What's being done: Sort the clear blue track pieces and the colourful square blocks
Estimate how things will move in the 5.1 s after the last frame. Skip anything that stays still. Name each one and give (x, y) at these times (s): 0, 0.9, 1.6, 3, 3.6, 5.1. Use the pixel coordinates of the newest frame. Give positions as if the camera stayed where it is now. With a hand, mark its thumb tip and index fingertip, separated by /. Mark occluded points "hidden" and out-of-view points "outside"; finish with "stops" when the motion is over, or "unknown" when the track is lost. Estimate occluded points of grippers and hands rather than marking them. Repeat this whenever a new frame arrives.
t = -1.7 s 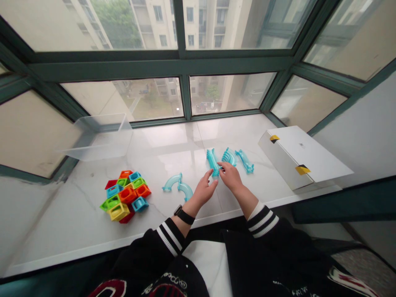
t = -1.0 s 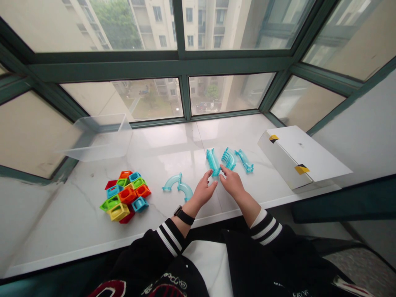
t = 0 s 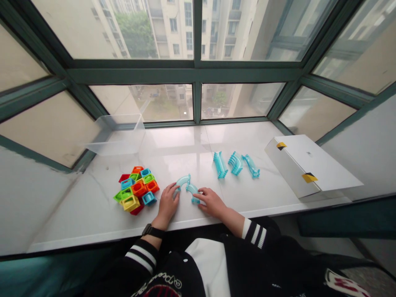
clear blue curved track piece: (183, 181) (182, 188) (189, 189) (180, 184) (187, 181) (240, 162)
clear blue curved track piece: (194, 191) (199, 197) (202, 193) (197, 188) stops
left hand: (178, 193)/(181, 187) (175, 192)/(174, 185) (182, 196)/(182, 195) (175, 191)/(176, 191) (185, 191)/(184, 190) (245, 176)/(237, 161)
right hand: (200, 205)/(193, 196) (212, 197)/(210, 197) (211, 191)/(214, 200) (202, 195)/(199, 186) (204, 198)/(199, 189) (244, 167)/(241, 164)

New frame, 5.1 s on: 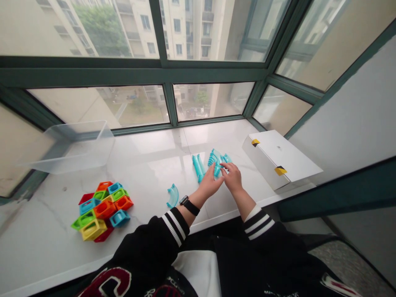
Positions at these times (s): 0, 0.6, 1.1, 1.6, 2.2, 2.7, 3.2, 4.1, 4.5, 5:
clear blue curved track piece: (174, 196) (174, 196) (174, 196) (174, 196) (174, 196) (174, 196) (184, 198) (215, 158) (222, 154) (220, 157)
left hand: (223, 177)/(216, 163) (225, 179)/(217, 164) (224, 179)/(216, 163) (224, 178)/(215, 163) (159, 198)/(158, 191) (166, 214)/(165, 203) (182, 218)/(185, 208) (175, 212)/(180, 211) stops
right hand: (222, 168)/(219, 165) (221, 169)/(218, 166) (221, 169)/(217, 166) (221, 170)/(218, 164) (224, 186)/(222, 185) (188, 213)/(181, 204) (195, 207)/(189, 204) (221, 172)/(218, 171) (226, 165)/(223, 164) (222, 167)/(220, 165)

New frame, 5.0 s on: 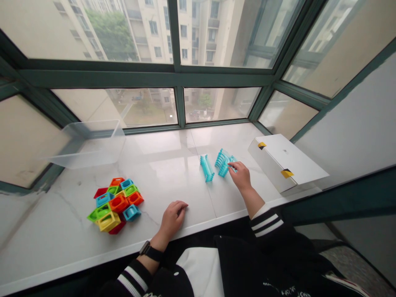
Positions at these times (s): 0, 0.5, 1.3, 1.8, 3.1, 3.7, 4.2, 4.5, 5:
cluster of colourful square blocks: (116, 205) (116, 205) (116, 205) (116, 205) (134, 204) (163, 202) (166, 203) (168, 204) (171, 207)
yellow square block: (109, 221) (109, 221) (109, 221) (109, 221) (133, 219) (175, 210) (178, 207) (181, 209) (185, 211)
orange square block: (119, 203) (119, 203) (119, 203) (119, 203) (137, 200) (169, 195) (171, 194) (174, 195) (177, 198)
green square block: (102, 212) (102, 212) (102, 212) (102, 212) (125, 215) (164, 208) (169, 208) (172, 208) (176, 211)
left hand: (183, 208)/(188, 208) (184, 209)/(188, 208) (184, 209)/(188, 208) (174, 204)/(177, 198) (124, 197)/(119, 196) (150, 206)/(145, 198) (149, 195)/(147, 191) (153, 196)/(151, 192) (165, 202)/(163, 193)
right hand: (230, 167)/(227, 165) (230, 167)/(227, 166) (233, 170)/(234, 162) (215, 198)/(213, 199) (216, 197)/(213, 199) (213, 198)/(210, 198) (185, 214)/(182, 193) (186, 215)/(181, 199) (192, 217)/(186, 203)

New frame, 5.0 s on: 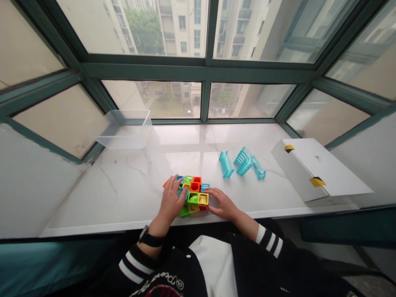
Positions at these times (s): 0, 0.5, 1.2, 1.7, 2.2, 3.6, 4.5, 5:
yellow square block: (204, 200) (204, 200) (212, 187) (211, 188) (234, 182) (230, 183) stops
left hand: (185, 189)/(184, 180) (197, 191)/(198, 183) (204, 192)/(202, 179) (210, 195)/(210, 182) (202, 193)/(200, 178) (201, 192)/(201, 180) (200, 192)/(200, 180) (198, 191)/(195, 176)
right hand: (208, 207)/(204, 192) (208, 207)/(205, 195) (214, 194)/(214, 184) (214, 194)/(213, 181) (232, 186)/(234, 177) (232, 186)/(232, 176) (230, 188)/(232, 177) (230, 186)/(228, 179)

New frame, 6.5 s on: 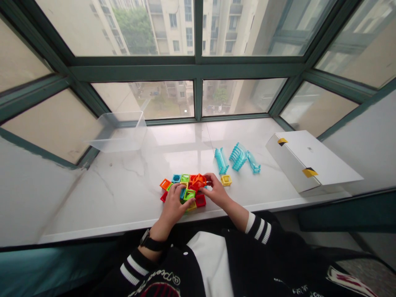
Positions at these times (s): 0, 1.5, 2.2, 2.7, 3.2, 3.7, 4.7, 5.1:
orange square block: (199, 182) (230, 182) (246, 178) (241, 178) stops
green square block: (189, 196) (189, 196) (189, 196) (189, 196) (189, 196) (189, 196) (193, 192) (205, 187)
left hand: (192, 197)/(187, 188) (227, 199)/(232, 179) (193, 192)/(195, 183) (183, 196)/(183, 187) (181, 195)/(181, 186) (182, 197)/(181, 185) (184, 206)/(181, 184) (186, 203)/(182, 183)
right hand: (200, 188)/(203, 178) (228, 190)/(229, 174) (244, 182)/(248, 171) (239, 181)/(243, 172) (239, 182)/(242, 172) (234, 179)/(231, 172) (196, 197)/(194, 189) (208, 187)/(206, 184)

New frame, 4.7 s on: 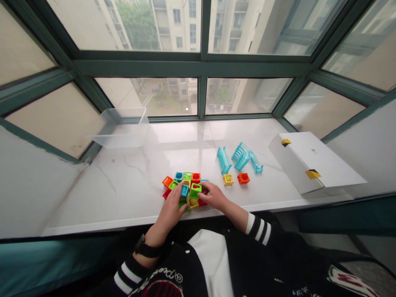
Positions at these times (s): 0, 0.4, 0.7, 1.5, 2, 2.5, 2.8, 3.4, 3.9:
green square block: (196, 191) (208, 185) (211, 197) (210, 192) (234, 194) stops
left hand: (186, 203)/(183, 182) (188, 201)/(185, 181) (200, 203)/(202, 184) (208, 200)/(205, 189) (221, 206)/(220, 191) (231, 210)/(227, 196) (231, 210)/(228, 196) (229, 206)/(227, 191) (181, 181)/(181, 175)
right hand: (198, 195)/(197, 187) (211, 186)/(208, 183) (210, 189)/(203, 192) (213, 199)/(209, 185) (236, 199)/(234, 188) stops

